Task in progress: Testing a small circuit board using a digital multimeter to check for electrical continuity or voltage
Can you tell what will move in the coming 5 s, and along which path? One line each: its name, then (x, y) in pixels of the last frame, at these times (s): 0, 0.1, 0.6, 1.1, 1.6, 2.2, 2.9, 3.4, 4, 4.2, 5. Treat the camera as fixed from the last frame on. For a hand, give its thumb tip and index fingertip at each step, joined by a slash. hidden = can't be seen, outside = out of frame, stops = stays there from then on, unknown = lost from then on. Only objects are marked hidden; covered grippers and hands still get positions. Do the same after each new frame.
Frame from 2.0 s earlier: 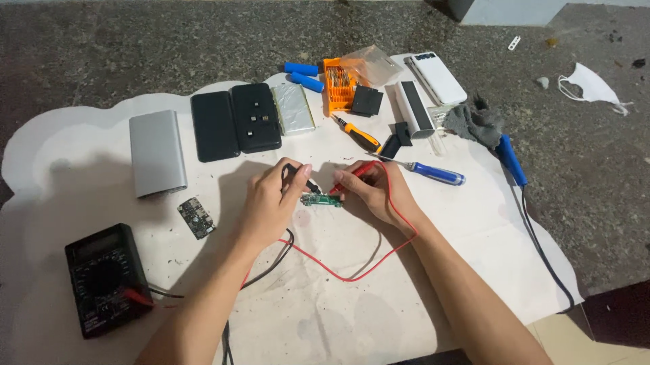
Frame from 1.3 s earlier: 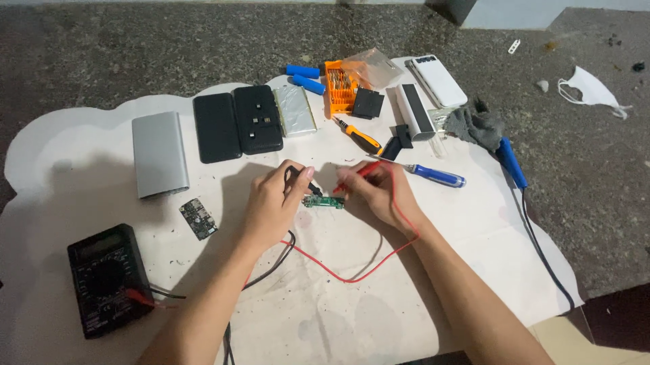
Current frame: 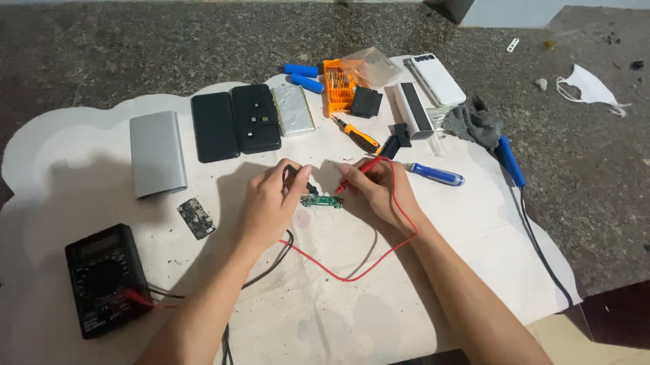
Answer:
red multimeter probe: (357, 173) (355, 177) (357, 177) (358, 177) (352, 187) (364, 174) (365, 175) (364, 162) (354, 173) stops
left hand: (309, 170)/(304, 183) (310, 171)/(303, 184) (304, 167)/(298, 182) (303, 166)/(297, 180) (298, 161)/(292, 177) (296, 160)/(293, 177) (305, 166)/(301, 179) stops
right hand: (342, 169)/(345, 182) (338, 175)/(343, 187) (346, 171)/(349, 183) (344, 170)/(347, 183) (333, 220)/(332, 194) (344, 204)/(342, 179) (343, 204)/(343, 181) (353, 158)/(340, 169) (340, 170)/(337, 180) stops

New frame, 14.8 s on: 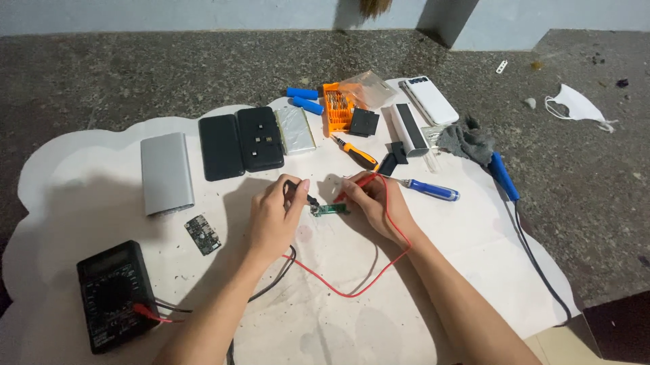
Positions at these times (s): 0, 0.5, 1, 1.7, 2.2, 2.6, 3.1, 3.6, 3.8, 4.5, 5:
red multimeter probe: (354, 187) (351, 190) (355, 187) (358, 185) (360, 182) (371, 178) (362, 183) (361, 183) (362, 183) (365, 186) (367, 187)
right hand: (340, 182)/(338, 191) (338, 187)/(337, 197) (344, 183)/(341, 194) (344, 179)/(341, 190) (345, 175)/(341, 187) (365, 169)/(359, 183) (350, 179)/(348, 189) (351, 177)/(350, 188) (352, 179)/(350, 187) (349, 192)/(347, 197) (351, 192)/(351, 195)

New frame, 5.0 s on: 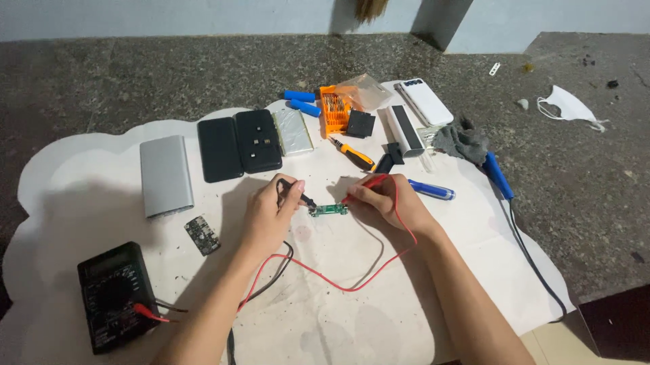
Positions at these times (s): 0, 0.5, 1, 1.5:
red multimeter probe: (364, 188) (369, 194) (373, 184) (384, 175)
right hand: (348, 192)/(348, 195) (343, 204)/(341, 202) (354, 186)/(349, 190) (369, 174)/(363, 177)

